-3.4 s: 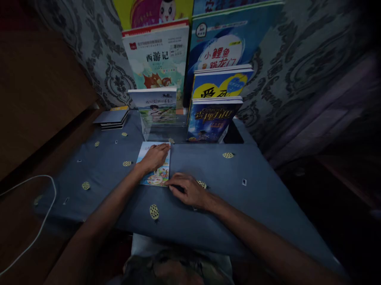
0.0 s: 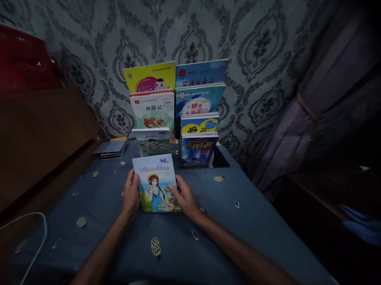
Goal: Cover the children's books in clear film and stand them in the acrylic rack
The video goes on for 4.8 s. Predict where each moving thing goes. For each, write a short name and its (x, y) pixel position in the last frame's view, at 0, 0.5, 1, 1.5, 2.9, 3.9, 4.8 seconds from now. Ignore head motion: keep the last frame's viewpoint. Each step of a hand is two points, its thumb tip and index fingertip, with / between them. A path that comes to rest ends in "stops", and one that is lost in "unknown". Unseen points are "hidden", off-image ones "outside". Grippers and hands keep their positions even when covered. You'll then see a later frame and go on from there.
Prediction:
light blue book with girl in straw hat: (157, 185) (154, 186) (138, 151) (141, 134) (151, 140) (153, 136) (154, 135)
left hand: (137, 172)/(137, 167) (134, 172)/(143, 172) (115, 141)/(129, 140) (122, 124)/(128, 122) (139, 136)/(140, 134) (141, 136)/(140, 130) (141, 135)/(142, 133)
right hand: (168, 185)/(165, 182) (166, 190)/(166, 191) (159, 154)/(156, 151) (164, 138)/(161, 135) (167, 142)/(167, 132) (167, 143)/(171, 130) (168, 144)/(167, 133)

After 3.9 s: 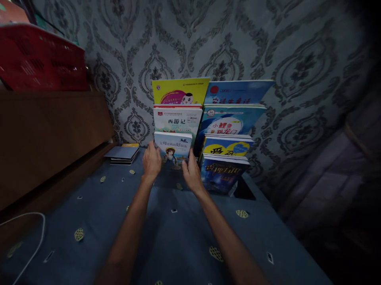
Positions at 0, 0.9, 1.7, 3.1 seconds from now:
left hand: (157, 148)/(157, 141) (157, 147)/(158, 145) (158, 145)/(159, 139) (134, 161)/(132, 157)
right hand: (183, 161)/(189, 146) (184, 162)/(184, 149) (189, 160)/(184, 151) (194, 154)/(192, 162)

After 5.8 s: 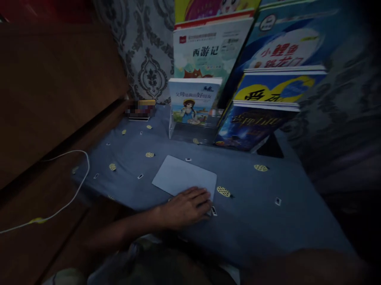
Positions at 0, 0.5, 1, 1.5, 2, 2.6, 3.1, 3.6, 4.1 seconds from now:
plain gray notebook: (184, 180) (189, 182) (186, 181) (188, 183) (188, 183) (187, 182) (203, 178) stops
left hand: (209, 218)/(211, 204) (181, 187)/(186, 171) (175, 177)/(178, 161) (181, 180)/(179, 160) (181, 179)/(178, 161) (170, 187)/(173, 173) (184, 163)/(190, 162) (191, 162)/(194, 158) (191, 162)/(194, 158)

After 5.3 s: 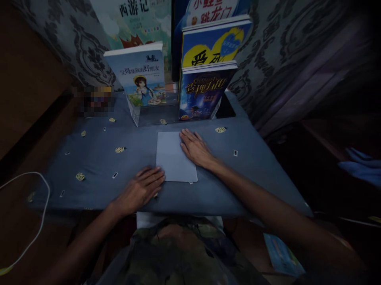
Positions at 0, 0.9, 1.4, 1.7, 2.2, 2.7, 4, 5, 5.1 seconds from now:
plain gray notebook: (176, 156) (176, 167) (182, 203) (178, 157) (172, 151) (171, 152) (167, 151) (171, 148) (172, 148)
left hand: (159, 187)/(169, 179) (179, 211)/(182, 183) (161, 220)/(175, 200) (157, 153)/(159, 152) (156, 150)/(157, 144) (188, 157)/(178, 144) (187, 148)/(182, 150) (179, 169)/(182, 161) (180, 168)/(183, 162)
right hand: (181, 144)/(177, 134) (182, 154)/(177, 143) (199, 180)/(184, 169) (197, 174)/(188, 174) (186, 163)/(194, 171) (194, 127)/(189, 126) (193, 134)/(192, 144) (187, 138)/(181, 135) (186, 139)/(181, 135)

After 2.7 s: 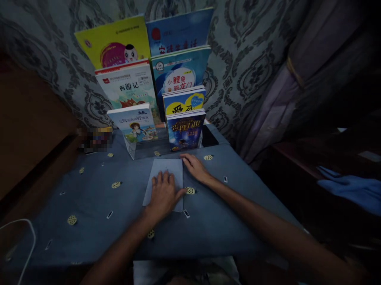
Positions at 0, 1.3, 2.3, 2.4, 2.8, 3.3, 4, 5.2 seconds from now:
plain gray notebook: (165, 183) (159, 185) (165, 179) (165, 179) (166, 180) (165, 180) (159, 160) (139, 122)
left hand: (181, 187)/(171, 174) (178, 178)/(175, 180) (174, 201)/(176, 192) (174, 200)/(177, 193) (161, 184)/(158, 173) (151, 172)/(152, 169) (139, 164)/(140, 161) (114, 124)/(117, 115)
right hand: (184, 158)/(179, 156) (182, 165)/(183, 173) (179, 168)/(173, 165) (178, 169)/(173, 165) (173, 179)/(173, 167) (171, 180)/(172, 168) (168, 164)/(165, 162) (144, 121)/(140, 119)

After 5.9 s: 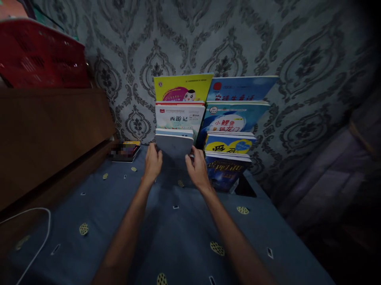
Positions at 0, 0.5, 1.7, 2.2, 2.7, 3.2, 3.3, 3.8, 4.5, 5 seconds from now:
black book with colorful cover: (124, 151) (124, 151) (124, 151) (124, 151) (124, 151) (126, 150) (127, 150) (125, 156) (125, 182) (141, 215)
left hand: (160, 151)/(161, 147) (158, 152)/(160, 144) (156, 152)/(159, 143) (151, 152)/(153, 143) (140, 163)/(139, 159) (134, 157)/(132, 154) (134, 156)/(131, 153) (127, 166)/(127, 161) (113, 200)/(124, 192) (139, 244)/(146, 228)
right hand: (187, 155)/(188, 144) (185, 158)/(188, 146) (190, 156)/(190, 143) (202, 153)/(193, 147) (143, 214)/(143, 213) (131, 216)/(134, 204) (131, 216)/(134, 203) (132, 215)/(134, 203) (139, 207)/(136, 205) (159, 213)/(154, 210)

